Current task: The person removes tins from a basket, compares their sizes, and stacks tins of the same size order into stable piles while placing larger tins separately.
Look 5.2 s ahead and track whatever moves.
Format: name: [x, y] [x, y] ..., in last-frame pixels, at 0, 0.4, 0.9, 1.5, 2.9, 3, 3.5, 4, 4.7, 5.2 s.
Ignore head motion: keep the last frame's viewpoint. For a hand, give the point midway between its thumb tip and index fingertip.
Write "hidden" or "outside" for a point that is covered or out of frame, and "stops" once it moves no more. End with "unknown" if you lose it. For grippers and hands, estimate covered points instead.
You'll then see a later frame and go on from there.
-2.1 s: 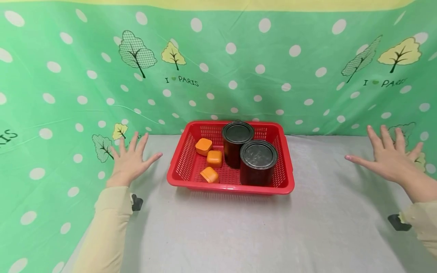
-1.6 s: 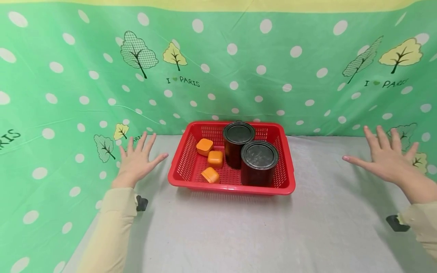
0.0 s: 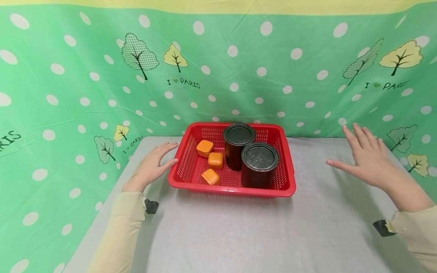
large black cylindrical tin: [259, 166] [259, 166] [259, 166] [259, 166] [259, 166] [259, 166] [259, 166] [259, 165] [265, 159] [271, 154]
right hand: [336, 144] [323, 142] [299, 142] [276, 147] [263, 154] [263, 154] [263, 156] [263, 156] [272, 147] [282, 139]

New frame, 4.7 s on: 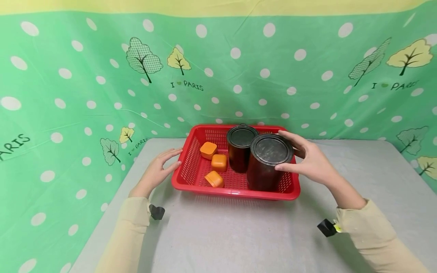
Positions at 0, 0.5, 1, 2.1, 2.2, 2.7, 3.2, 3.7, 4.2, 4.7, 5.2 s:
large black cylindrical tin: [268, 162] [274, 156] [284, 147] [314, 142] [316, 142] [327, 145] [337, 148] [347, 151] [362, 153] [382, 151] [386, 156]
right hand: [276, 149] [285, 142] [300, 133] [334, 130] [336, 130] [347, 133] [358, 136] [366, 139] [384, 140] [409, 137] [413, 143]

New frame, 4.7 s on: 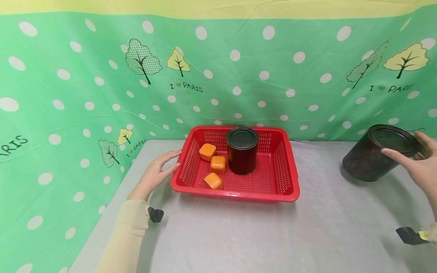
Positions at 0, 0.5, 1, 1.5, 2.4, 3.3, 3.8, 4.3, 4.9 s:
right hand: [406, 139] [410, 144] [405, 150] [405, 150] [421, 137] [356, 122] [319, 122] [292, 121] [268, 125]

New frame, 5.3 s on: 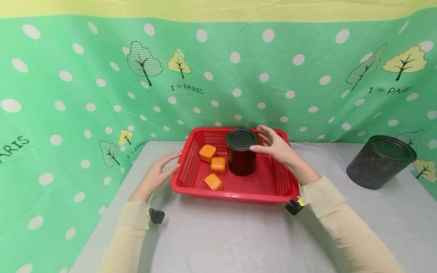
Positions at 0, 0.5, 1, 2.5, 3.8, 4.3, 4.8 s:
black cylindrical tin: [242, 152] [242, 152] [242, 152] [251, 145] [311, 127] [327, 134] [333, 143]
right hand: [255, 135] [246, 141] [246, 141] [260, 132] [331, 117] [349, 124] [352, 135]

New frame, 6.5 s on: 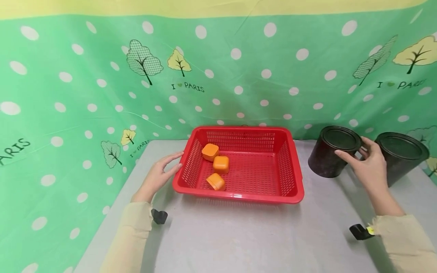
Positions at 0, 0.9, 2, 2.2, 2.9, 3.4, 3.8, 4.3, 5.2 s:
right hand: [351, 142] [355, 132] [294, 127] [283, 129] [238, 146] [214, 156] [201, 173] [207, 181] [215, 180]

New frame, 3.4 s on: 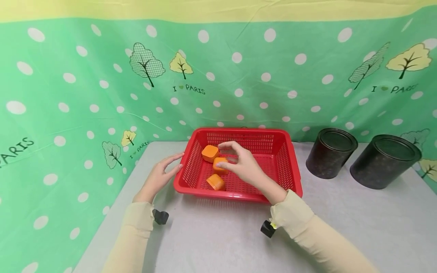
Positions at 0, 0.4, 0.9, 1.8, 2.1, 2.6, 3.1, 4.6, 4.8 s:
small orange square tin: [216, 182] [216, 182] [215, 184] [219, 182] [217, 184] [215, 184] [217, 184] [249, 174] [273, 169]
right hand: [214, 156] [202, 173] [207, 181] [216, 181] [217, 185] [214, 185] [215, 185] [249, 175] [273, 170]

